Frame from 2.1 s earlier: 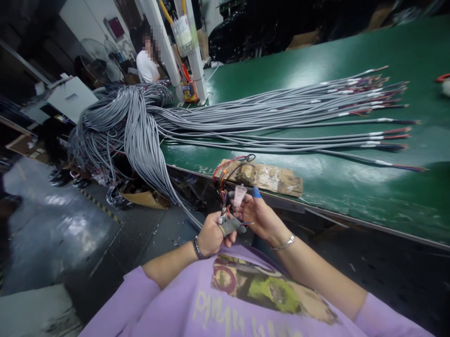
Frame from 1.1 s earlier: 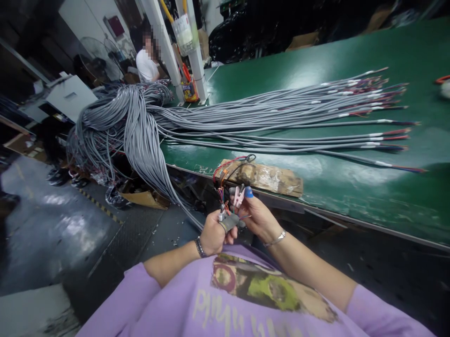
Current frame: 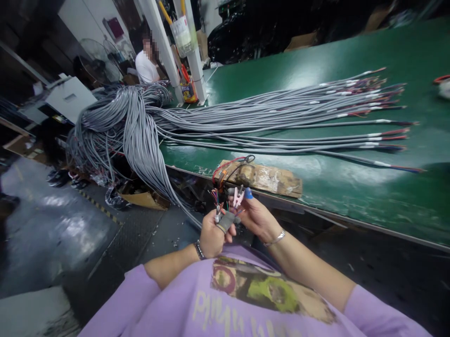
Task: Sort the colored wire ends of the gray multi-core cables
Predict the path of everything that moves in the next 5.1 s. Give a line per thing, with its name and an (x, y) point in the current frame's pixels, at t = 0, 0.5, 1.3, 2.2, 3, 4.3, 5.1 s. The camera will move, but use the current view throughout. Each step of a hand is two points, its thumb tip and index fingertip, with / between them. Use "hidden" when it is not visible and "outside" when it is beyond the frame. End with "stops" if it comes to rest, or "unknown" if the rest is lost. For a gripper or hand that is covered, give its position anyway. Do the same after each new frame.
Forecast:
left hand: (233, 211)/(229, 219) (232, 215)/(227, 222) (239, 219)/(233, 228) (228, 212)/(227, 224) (240, 222)/(234, 233) (229, 212)/(223, 222) (231, 214)/(225, 223)
right hand: (240, 188)/(233, 194) (249, 196)/(235, 207) (243, 215)/(240, 215) (233, 215)/(236, 219) (230, 210)/(236, 216) (231, 210)/(237, 217) (230, 214)/(237, 219)

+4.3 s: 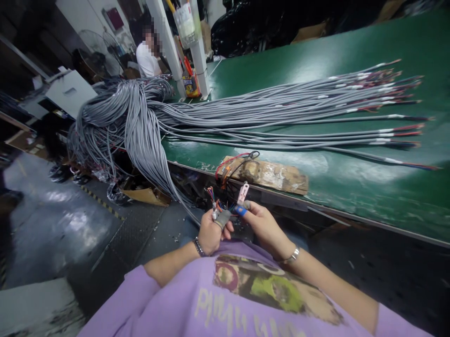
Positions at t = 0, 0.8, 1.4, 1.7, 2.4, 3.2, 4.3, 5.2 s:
left hand: (231, 208)/(225, 218) (234, 211)/(227, 219) (231, 209)/(230, 221) (231, 212)/(228, 221) (232, 210)/(228, 219) (238, 209)/(234, 218) (233, 203)/(231, 214) (241, 217)/(235, 225)
right hand: (234, 207)/(239, 214) (233, 210)/(239, 215) (234, 211)/(239, 214) (234, 211)/(238, 213) (246, 191)/(236, 199) (245, 180)/(236, 190) (244, 186)/(237, 190) (238, 210)/(238, 214)

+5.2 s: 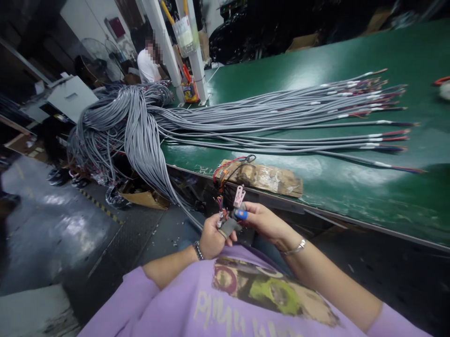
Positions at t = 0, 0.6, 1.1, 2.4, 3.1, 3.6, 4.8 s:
left hand: (239, 220)/(233, 228) (233, 213)/(231, 221) (237, 210)/(236, 218) (229, 212)/(226, 220) (234, 210)/(233, 218) (233, 211)/(232, 218) (235, 220)/(233, 221)
right hand: (236, 213)/(236, 217) (242, 193)/(236, 203) (242, 186)/(231, 197) (235, 214)/(241, 221) (245, 187)/(233, 199) (242, 186)/(233, 194) (244, 188)/(235, 191)

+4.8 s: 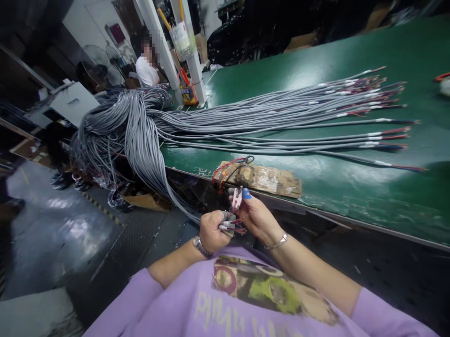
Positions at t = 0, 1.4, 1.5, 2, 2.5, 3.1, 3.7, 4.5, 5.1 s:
bunch of gray cables with colored wire ends: (225, 223) (226, 221) (232, 229) (235, 235) (230, 224) (221, 220) (223, 223) (229, 228) (225, 226)
left hand: (235, 222)/(233, 223) (237, 217)/(243, 233) (247, 227)/(244, 243) (246, 236)/(240, 249) (244, 222)/(237, 231) (239, 217)/(232, 227) (240, 221)/(231, 227) (251, 237)/(237, 237) (247, 230)/(235, 232)
right hand: (243, 189)/(235, 192) (262, 220)/(262, 217) (258, 227)/(254, 220) (240, 227)/(240, 224) (241, 219)/(247, 219) (241, 221)/(249, 228) (242, 221)/(249, 228) (236, 226)/(240, 230) (243, 221)/(243, 223)

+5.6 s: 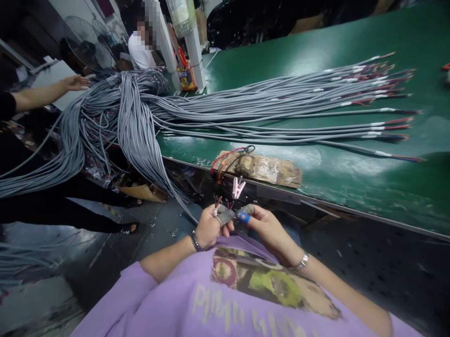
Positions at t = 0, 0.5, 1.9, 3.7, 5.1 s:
left hand: (237, 209)/(227, 217) (241, 215)/(228, 222) (241, 214)/(228, 221) (245, 206)/(237, 217) (240, 210)/(230, 216)
right hand: (237, 214)/(241, 218) (238, 212)/(238, 208) (243, 205)/(245, 199) (237, 177)/(230, 185) (241, 182)/(233, 190)

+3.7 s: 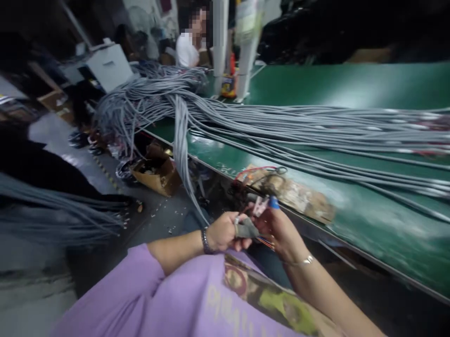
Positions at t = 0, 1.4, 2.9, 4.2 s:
bunch of gray cables with colored wire ends: (240, 224) (235, 222) (234, 217) (233, 216)
left hand: (266, 224)/(250, 232) (258, 226)/(242, 229) (255, 218)/(242, 221) (252, 215)/(238, 220)

